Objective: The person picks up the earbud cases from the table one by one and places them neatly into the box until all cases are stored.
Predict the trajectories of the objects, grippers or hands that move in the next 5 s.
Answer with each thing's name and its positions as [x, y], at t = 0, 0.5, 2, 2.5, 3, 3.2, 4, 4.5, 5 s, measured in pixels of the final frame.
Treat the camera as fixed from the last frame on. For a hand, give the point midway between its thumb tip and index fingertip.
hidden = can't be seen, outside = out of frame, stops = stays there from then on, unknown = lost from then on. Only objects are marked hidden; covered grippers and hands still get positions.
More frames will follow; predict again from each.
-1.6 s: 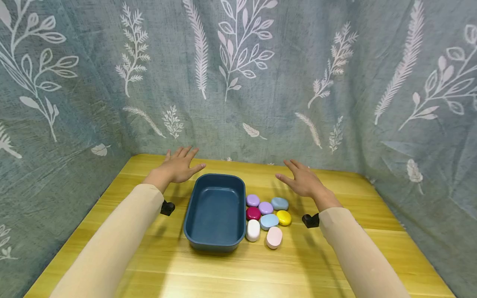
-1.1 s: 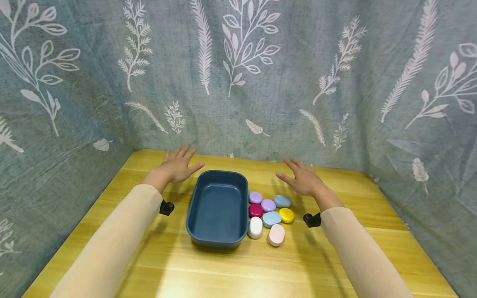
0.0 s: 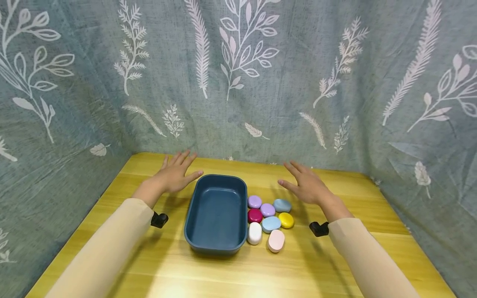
right hand: [285, 171] [285, 175] [287, 202] [287, 211] [284, 217] [284, 217] [288, 223] [288, 220] [287, 213]

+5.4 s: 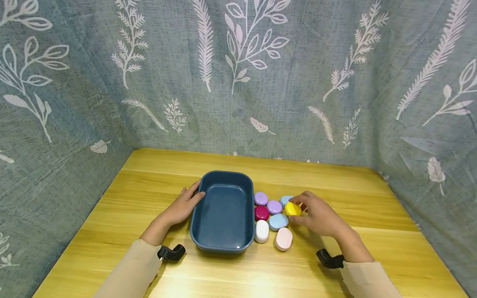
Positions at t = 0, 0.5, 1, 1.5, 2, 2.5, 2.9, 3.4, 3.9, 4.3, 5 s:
yellow round earbud case: [293, 209] [291, 209] [284, 208] [276, 206] [268, 205] [263, 206] [260, 206] [256, 207] [251, 208] [248, 211] [243, 215]
right hand: [293, 208] [291, 207] [284, 206] [276, 204] [269, 204] [265, 205] [261, 206] [257, 206] [252, 207] [249, 209] [244, 214]

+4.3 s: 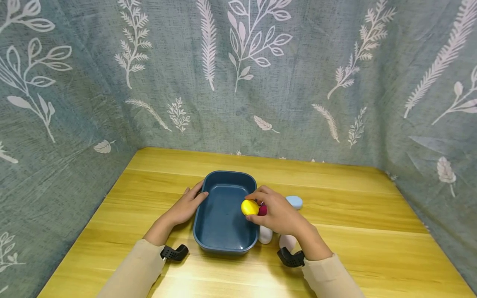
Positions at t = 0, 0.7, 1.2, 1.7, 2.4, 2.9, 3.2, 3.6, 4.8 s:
yellow round earbud case: [250, 208] [245, 212] [243, 216] [240, 221] [238, 226] [238, 228] stops
right hand: [251, 207] [246, 211] [244, 215] [241, 221] [240, 225] [240, 228] stops

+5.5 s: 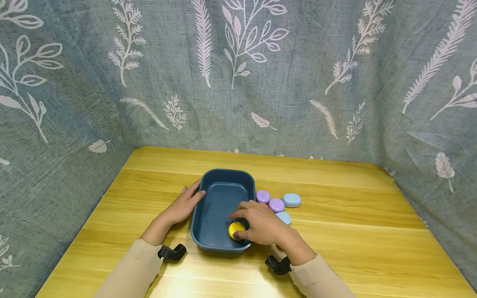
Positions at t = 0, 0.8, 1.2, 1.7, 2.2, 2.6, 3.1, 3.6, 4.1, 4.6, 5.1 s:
right hand: [238, 223] [245, 211] [251, 205] [259, 199] [268, 193] [274, 191] [279, 190] [284, 192] [288, 194] stops

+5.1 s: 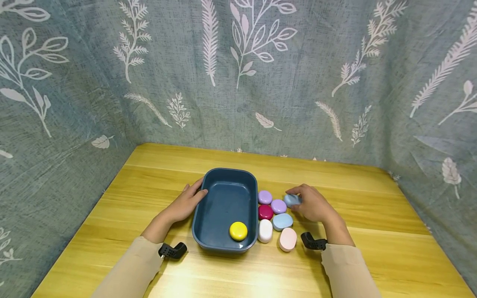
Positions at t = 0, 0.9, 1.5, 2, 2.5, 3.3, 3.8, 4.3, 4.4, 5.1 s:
light blue oval earbud case: [293, 200] [293, 199] [293, 196] [292, 194] [288, 192] [283, 193] [276, 194] [267, 193] [264, 194] [254, 198]
right hand: [293, 198] [293, 197] [294, 193] [292, 191] [289, 190] [283, 190] [276, 192] [268, 191] [266, 192] [256, 196]

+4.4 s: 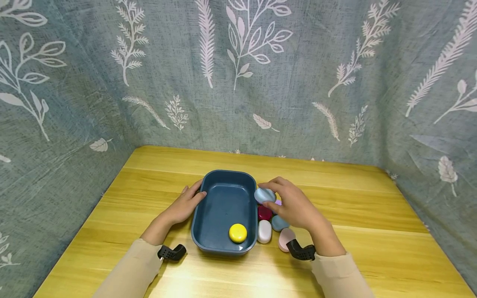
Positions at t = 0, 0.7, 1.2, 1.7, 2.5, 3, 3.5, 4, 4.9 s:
light blue oval earbud case: [265, 195] [254, 199] [247, 204] [243, 207] [241, 211] [241, 212] [241, 214] [240, 215] [238, 216]
right hand: [266, 193] [256, 198] [248, 203] [244, 206] [243, 209] [242, 210] [242, 211] stops

